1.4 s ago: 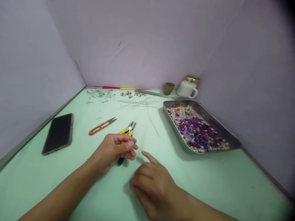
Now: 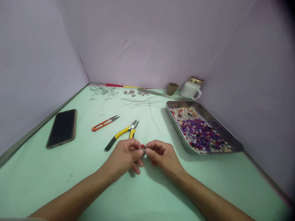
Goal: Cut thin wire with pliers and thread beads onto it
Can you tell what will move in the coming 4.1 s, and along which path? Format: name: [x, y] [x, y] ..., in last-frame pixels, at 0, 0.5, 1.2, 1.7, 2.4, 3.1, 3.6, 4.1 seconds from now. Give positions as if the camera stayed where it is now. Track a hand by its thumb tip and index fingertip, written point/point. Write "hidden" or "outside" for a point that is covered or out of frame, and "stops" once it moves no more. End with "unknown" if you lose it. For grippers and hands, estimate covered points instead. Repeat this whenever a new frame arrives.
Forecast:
small red and silver beaded wire ring: [143, 148] [146, 147] [145, 146] [145, 144] [144, 148] [147, 142] [147, 147] [144, 148]
left hand: [145, 150]/[143, 152] [143, 149]/[144, 150] [141, 147]/[143, 151] [144, 148]/[145, 148] [141, 150]/[141, 153] [143, 148]/[144, 140] [145, 151]/[144, 148] [141, 150]/[144, 150]
right hand: [144, 150]/[145, 150] [150, 149]/[148, 148] [149, 149]/[147, 150] [147, 146]/[147, 146] [149, 151]/[144, 149] [148, 147]/[149, 143] [145, 152]/[146, 147] [146, 150]/[144, 144]

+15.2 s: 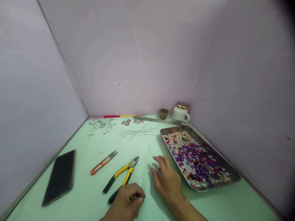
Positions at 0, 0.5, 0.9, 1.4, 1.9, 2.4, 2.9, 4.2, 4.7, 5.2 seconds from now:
yellow and black pliers: [126, 172] [126, 172] [126, 172] [126, 172] [126, 172] [126, 172] [126, 172] [124, 179] [122, 177] [126, 181]
thin wire strand: [151, 153] [155, 164] [156, 166] [155, 167] [138, 183] [135, 188] [135, 189] [153, 187] stops
left hand: [142, 200]/[143, 201] [143, 201]/[144, 203] [142, 201]/[143, 204] [141, 201]/[144, 204] [131, 178]/[133, 175] [142, 192]/[142, 201] [127, 174]/[124, 186] [120, 193]/[123, 171] [120, 187]/[120, 170] [124, 192]/[126, 174]
right hand: [154, 168]/[153, 159] [159, 166]/[160, 170] [161, 167]/[161, 170] [158, 168]/[159, 171] [146, 192]/[147, 199] [137, 199]/[144, 205] [142, 201]/[146, 203] [157, 193]/[161, 203] [158, 193]/[162, 202] [159, 191]/[160, 199]

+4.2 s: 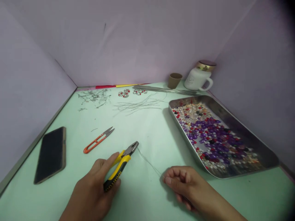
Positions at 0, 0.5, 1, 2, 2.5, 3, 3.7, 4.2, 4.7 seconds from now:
yellow and black pliers: [121, 161] [119, 157] [124, 162] [122, 164] [127, 163] [125, 163] [113, 158] [119, 161] [119, 162]
thin wire strand: [157, 170] [157, 170] [159, 169] [160, 168] [160, 164] [159, 162] [151, 160] [153, 161] [153, 159]
left hand: [115, 177]/[118, 153] [116, 170]/[116, 150] [120, 175]/[123, 154] [118, 178]/[120, 156] [122, 176]/[126, 156] [121, 177]/[122, 155] [112, 176]/[111, 153] [115, 177]/[117, 155] [114, 174]/[116, 156]
right hand: [162, 179]/[166, 186] [162, 179]/[167, 186] [164, 175]/[164, 181] [165, 175]/[166, 182] [165, 171]/[166, 178] [172, 171]/[169, 173] [165, 166]/[162, 170] stops

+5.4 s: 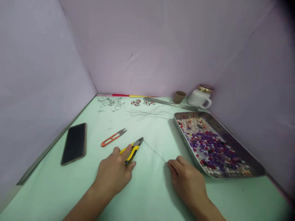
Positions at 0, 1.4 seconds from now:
yellow and black pliers: [132, 151] [148, 147]
left hand: [131, 159]/[131, 145] [146, 158]/[145, 143]
right hand: [173, 164]/[170, 168] [64, 154]/[81, 141]

